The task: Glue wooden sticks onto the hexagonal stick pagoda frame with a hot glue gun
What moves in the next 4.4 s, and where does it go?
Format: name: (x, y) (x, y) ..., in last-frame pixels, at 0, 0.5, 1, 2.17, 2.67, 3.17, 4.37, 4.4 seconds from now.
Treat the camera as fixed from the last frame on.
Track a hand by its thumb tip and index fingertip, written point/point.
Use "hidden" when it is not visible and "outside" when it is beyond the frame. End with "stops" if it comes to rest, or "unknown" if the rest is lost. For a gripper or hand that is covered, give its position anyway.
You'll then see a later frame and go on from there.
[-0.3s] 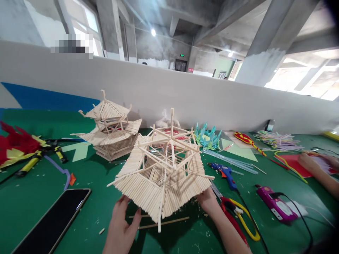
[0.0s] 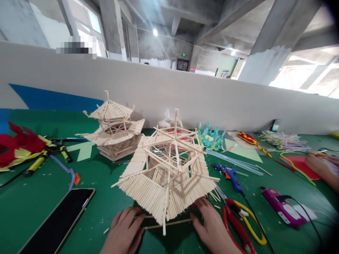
long wooden stick: (168, 224) (167, 230) outside hidden hidden (85, 190) (102, 163) (102, 161)
short wooden stick: (146, 217) (146, 217) (146, 217) hidden (214, 206) hidden hidden hidden
left hand: (141, 225)/(147, 217) (143, 233)/(149, 229) outside/(124, 248) unknown
right hand: (196, 213)/(190, 202) (187, 229)/(184, 232) (203, 208)/(198, 203) unknown

